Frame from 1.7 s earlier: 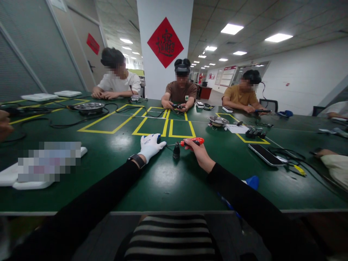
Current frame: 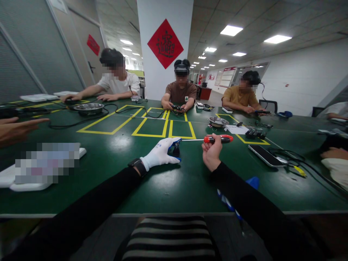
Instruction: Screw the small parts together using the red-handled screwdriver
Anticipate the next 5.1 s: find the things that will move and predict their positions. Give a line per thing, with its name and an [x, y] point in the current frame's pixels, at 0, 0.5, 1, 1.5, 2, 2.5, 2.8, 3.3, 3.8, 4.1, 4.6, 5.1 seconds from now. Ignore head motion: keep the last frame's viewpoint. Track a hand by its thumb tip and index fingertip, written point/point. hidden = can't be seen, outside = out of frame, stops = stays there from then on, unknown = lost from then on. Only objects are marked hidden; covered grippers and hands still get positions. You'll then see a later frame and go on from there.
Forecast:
red-handled screwdriver: [209, 139] [206, 142] [204, 143] [204, 143] [203, 142] [207, 141] [198, 137] [195, 139] [201, 135] [199, 137] [196, 137] [196, 138]
left hand: [180, 160]/[181, 139] [178, 156]/[180, 143] [179, 156]/[179, 147] [179, 155]/[179, 147] [180, 154]/[178, 149] [180, 158]/[179, 142] [180, 156]/[179, 136] [179, 154]/[181, 142] [180, 155]/[180, 147] stops
right hand: [214, 134]/[210, 139] [206, 138]/[206, 141] [203, 138]/[203, 142] [203, 139]/[203, 142] [201, 139]/[201, 143] [206, 130]/[208, 135] [198, 132]/[199, 128] [199, 130]/[194, 132] [201, 133]/[200, 132] [197, 137]/[197, 133] [194, 139]/[194, 134] [193, 138]/[193, 137]

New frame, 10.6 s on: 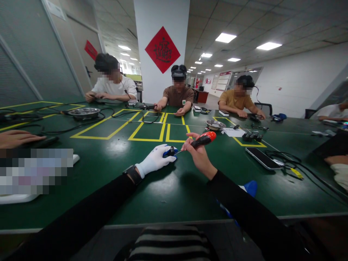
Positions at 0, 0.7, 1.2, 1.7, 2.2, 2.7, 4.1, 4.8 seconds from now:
right hand: [186, 143]/[189, 135] [186, 143]/[188, 139] [189, 141]/[189, 135] [190, 142]/[190, 135] [188, 143]/[189, 136] [183, 146]/[185, 146] [186, 143]/[193, 141] [185, 145]/[186, 140]

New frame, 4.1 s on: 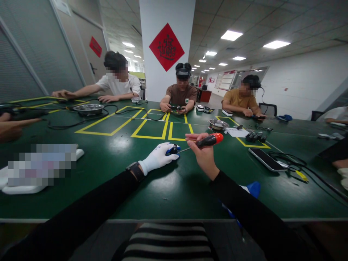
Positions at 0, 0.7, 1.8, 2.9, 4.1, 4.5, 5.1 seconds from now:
right hand: [189, 141]/[196, 139] [188, 143]/[190, 137] [189, 144]/[190, 138] [191, 143]/[193, 132] [196, 141]/[198, 130] [190, 143]/[191, 138] [192, 138]/[191, 137]

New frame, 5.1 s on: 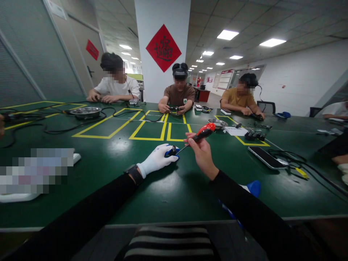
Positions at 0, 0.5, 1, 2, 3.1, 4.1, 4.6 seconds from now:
red-handled screwdriver: [195, 138] [195, 138] [195, 140] [197, 143] [204, 147] [207, 146] [195, 144]
left hand: [178, 157]/[176, 156] [178, 157]/[176, 156] [178, 157]/[176, 156] [178, 157]/[177, 155] [176, 160]/[175, 141] [176, 157]/[172, 135] [155, 140]/[152, 134]
right hand: [190, 139]/[189, 137] [190, 141]/[193, 133] [189, 143]/[190, 133] [191, 140]/[192, 143] [208, 139]/[205, 146] [206, 139]/[205, 145] [195, 139]/[193, 141]

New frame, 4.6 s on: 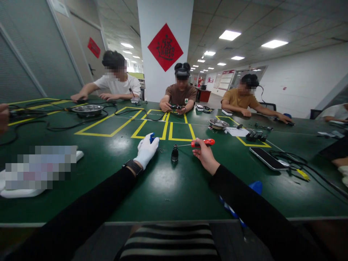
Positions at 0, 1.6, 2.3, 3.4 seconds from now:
red-handled screwdriver: [197, 144] [189, 147] [196, 142] [195, 142]
left hand: [157, 139]/[154, 134] [163, 147]/[158, 139] unknown
right hand: [197, 139]/[195, 141] [190, 144]/[191, 144] [198, 140]/[199, 141] [197, 140]/[198, 140]

